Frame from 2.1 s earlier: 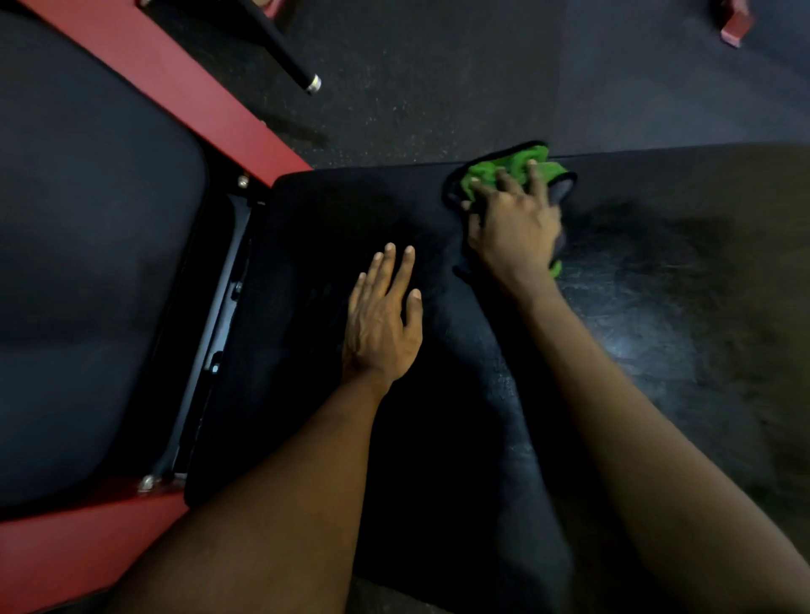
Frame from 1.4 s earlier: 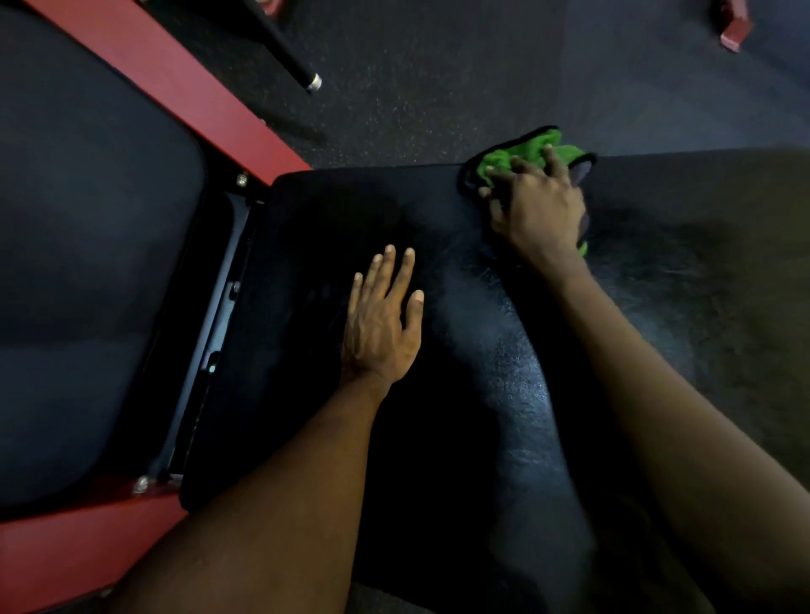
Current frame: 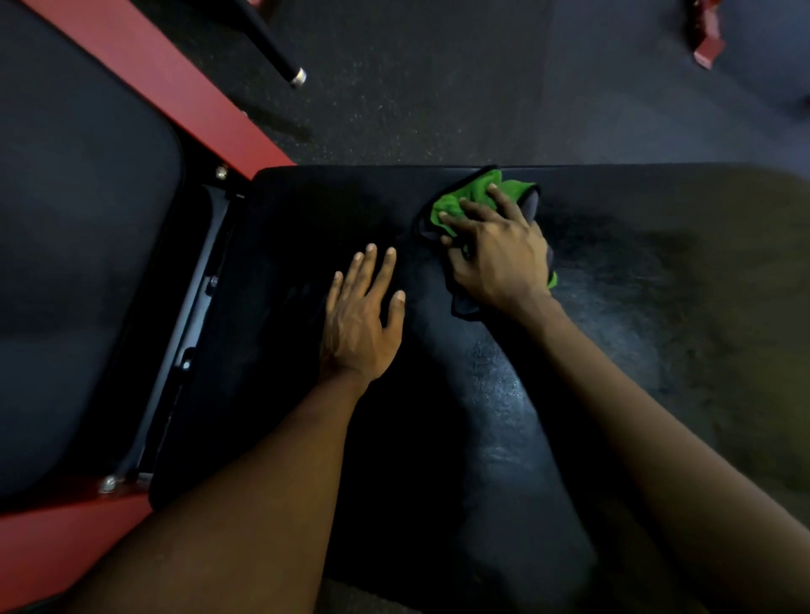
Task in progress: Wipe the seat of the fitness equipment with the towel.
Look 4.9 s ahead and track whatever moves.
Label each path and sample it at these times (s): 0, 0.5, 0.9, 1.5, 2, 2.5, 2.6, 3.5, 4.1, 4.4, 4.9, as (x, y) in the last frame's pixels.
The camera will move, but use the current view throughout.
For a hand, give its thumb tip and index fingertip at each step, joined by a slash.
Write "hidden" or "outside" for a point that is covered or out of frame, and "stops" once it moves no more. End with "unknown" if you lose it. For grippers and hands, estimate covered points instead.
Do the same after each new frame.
green and grey towel: (485, 211) (511, 226) (470, 204) (454, 198) (469, 302) (509, 260) (492, 261) (335, 285) (346, 258) (341, 315) (433, 272)
left hand: (396, 292)/(385, 253) (394, 292)/(383, 251) (395, 293)/(383, 250) (395, 292)/(384, 252) (389, 292)/(383, 254) (329, 329)/(306, 297) (301, 369)/(274, 338) (279, 387)/(242, 364) stops
right hand: (450, 241)/(445, 220) (483, 258)/(471, 234) (440, 232)/(435, 211) (425, 227)/(423, 208) (441, 349)/(427, 315) (485, 296)/(472, 269) (467, 295)/(458, 268) (319, 321)/(304, 300) (347, 309)/(326, 287) (337, 361)/(316, 340) (425, 313)/(405, 287)

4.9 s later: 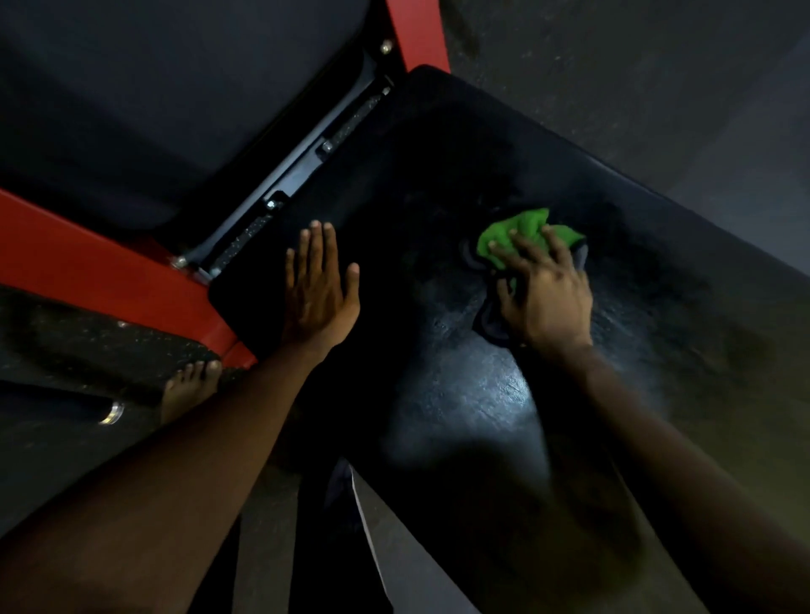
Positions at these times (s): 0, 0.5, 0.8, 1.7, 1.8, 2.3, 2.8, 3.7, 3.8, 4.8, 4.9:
green and grey towel: (525, 246) (591, 285) (592, 257) (552, 169) (544, 167) (535, 142) (633, 206) (670, 205) (695, 228) (731, 250) (690, 222)
left hand: (352, 264)/(324, 228) (421, 265)/(405, 227) (420, 267)/(404, 227) (481, 246)/(460, 205) (479, 246)/(457, 205) (480, 244)/(457, 205) (481, 243)/(457, 203) (559, 235)/(551, 197) stops
right hand: (497, 276)/(493, 245) (559, 319)/(556, 284) (536, 278)/(543, 242) (514, 200)/(513, 180) (518, 205)/(511, 184) (502, 174)/(496, 155) (591, 228)/(591, 204) (629, 235)/(626, 205) (663, 260)/(661, 229) (667, 261)/(676, 234) (639, 251)/(643, 219)

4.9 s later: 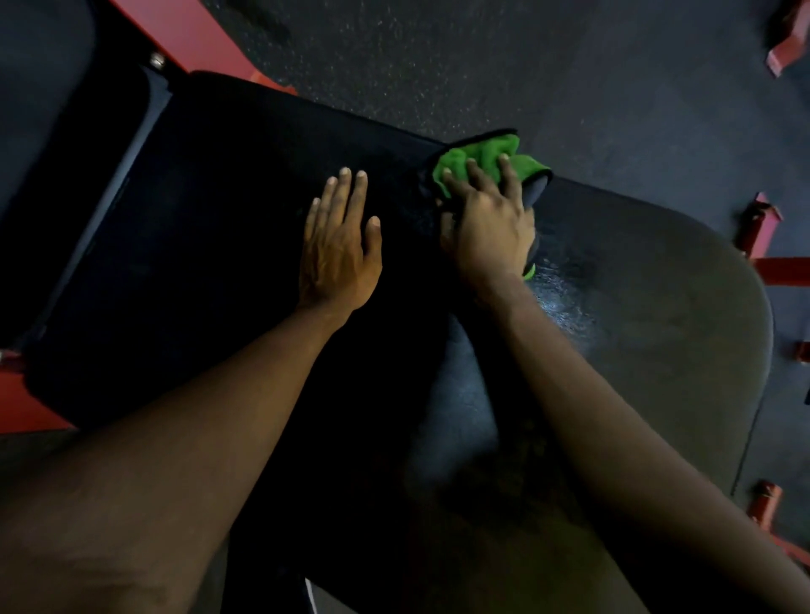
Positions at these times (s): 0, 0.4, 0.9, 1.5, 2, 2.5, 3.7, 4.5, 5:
green and grey towel: (486, 171) (625, 236) (634, 243) (539, 176) (664, 239) (712, 291) (726, 252) (754, 301) (733, 285)
left hand: (369, 219)/(355, 177) (379, 218)/(354, 177) (400, 220)/(389, 177) (443, 225)/(432, 183) (443, 222)/(431, 182) (443, 224)/(431, 181) (574, 273)/(559, 231) (612, 289)/(571, 245) (610, 284)/(570, 244)
right hand: (449, 214)/(447, 178) (593, 265)/(598, 227) (613, 279)/(609, 239) (509, 221)/(500, 188) (628, 262)/(629, 234) (669, 332)/(671, 287) (690, 293)/(680, 261) (714, 330)/(709, 301) (703, 320)/(689, 289)

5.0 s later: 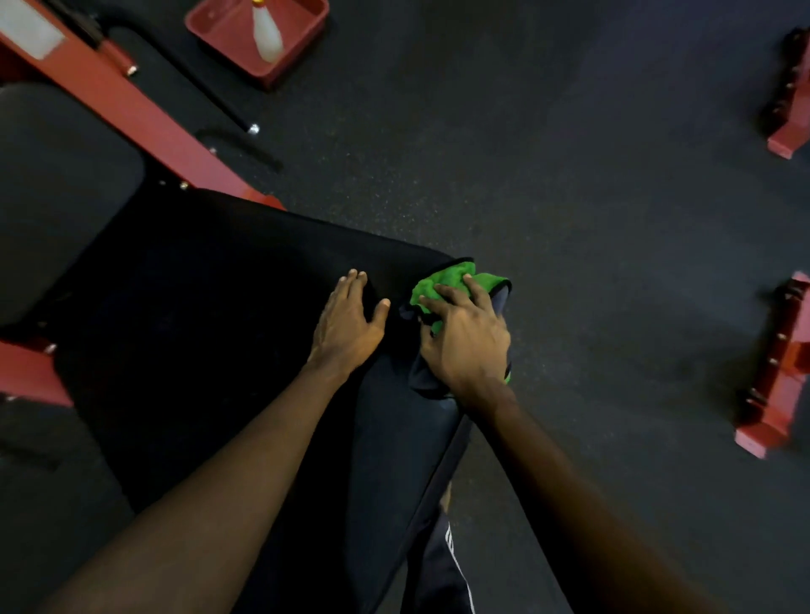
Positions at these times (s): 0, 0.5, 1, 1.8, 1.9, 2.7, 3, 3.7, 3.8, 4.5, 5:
green and grey towel: (456, 297) (461, 285) (440, 265) (428, 256) (419, 254) (366, 246) (363, 249) (378, 275) (384, 278) (375, 300) (376, 304)
left hand: (380, 301)/(358, 273) (387, 287)/(355, 274) (383, 289)/(354, 265) (375, 293)/(339, 278) (375, 295)/(338, 284) (373, 294)/(335, 284) (358, 319)/(320, 329) (363, 325)/(322, 337) (360, 337)/(319, 353) (365, 360)/(324, 378) (364, 360)/(324, 380)
right hand: (426, 323)/(425, 301) (444, 302)/(439, 283) (425, 295)/(422, 270) (424, 272)/(408, 260) (412, 269)/(394, 258) (362, 260)/(348, 256) (370, 268)/(354, 265) (394, 296)/(373, 299) (402, 298)/(379, 302) (381, 316)/(359, 318) (395, 319)/(368, 325)

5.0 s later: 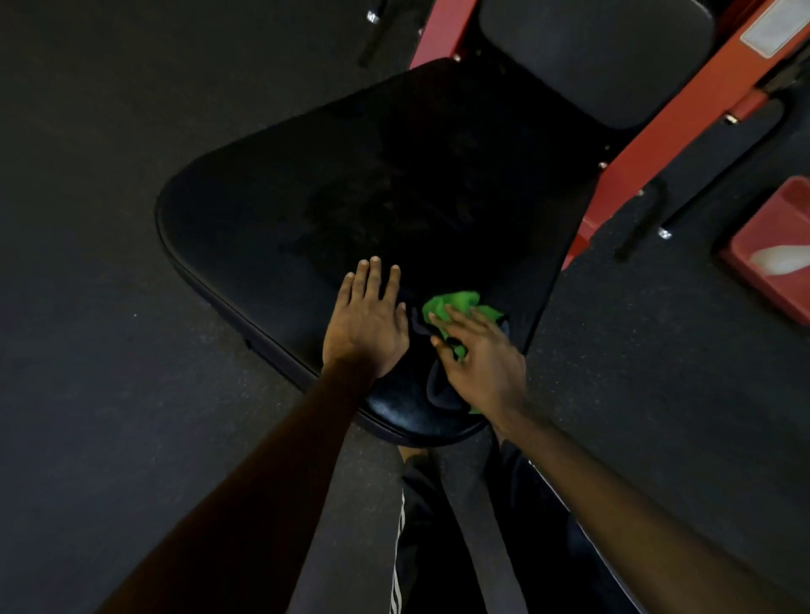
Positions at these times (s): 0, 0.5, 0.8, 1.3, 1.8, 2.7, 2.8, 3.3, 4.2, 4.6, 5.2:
green and grey towel: (456, 323) (459, 308) (455, 292) (482, 326) (490, 360) (508, 381) (506, 371) (491, 417) (453, 398) (434, 416) (503, 388)
left hand: (401, 302)/(389, 264) (400, 301)/(388, 262) (400, 302)/(390, 263) (419, 332)/(408, 297) (425, 334)/(409, 296) (457, 360)/(447, 322) (461, 365)/(452, 322) (461, 363)/(455, 320) (372, 371)/(373, 330) (352, 362)/(354, 321) (442, 402)/(427, 351)
right hand: (437, 339)/(435, 312) (447, 332)/(442, 307) (441, 302)/(437, 283) (473, 335)/(469, 315) (478, 373)/(476, 349) (511, 370)/(520, 352) (515, 356)/(523, 343) (495, 409)/(507, 386) (429, 408)/(433, 376) (415, 444)/(407, 415) (499, 382)/(506, 359)

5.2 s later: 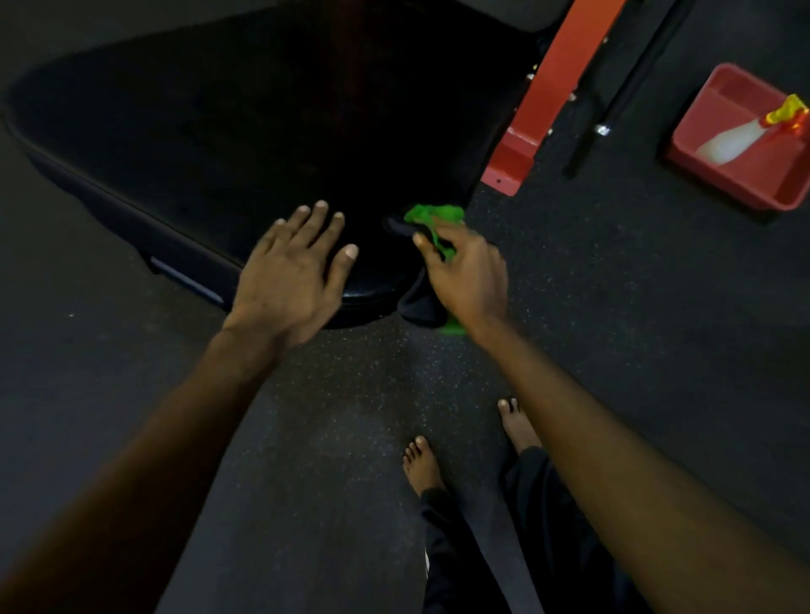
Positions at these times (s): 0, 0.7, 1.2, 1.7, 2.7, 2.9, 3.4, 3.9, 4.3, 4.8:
green and grey towel: (430, 247) (450, 215) (441, 213) (446, 214) (452, 191) (450, 196) (459, 184) (475, 143) (459, 164) (471, 165)
left hand: (351, 250)/(335, 213) (394, 260)/(369, 218) (389, 262)/(365, 217) (391, 261)/(365, 216) (432, 248)/(379, 197) (450, 256)/(388, 195) (448, 249)/(393, 184) (448, 246)/(391, 184) (452, 239)/(393, 182) (467, 222)/(418, 155)
right hand: (421, 234)/(429, 216) (444, 203)/(450, 193) (434, 213)/(437, 201) (436, 221)/(434, 202) (445, 204)/(444, 186) (445, 202)/(442, 183) (453, 200)/(445, 178) (462, 151)/(459, 138) (454, 170)/(450, 157) (466, 173)/(461, 156)

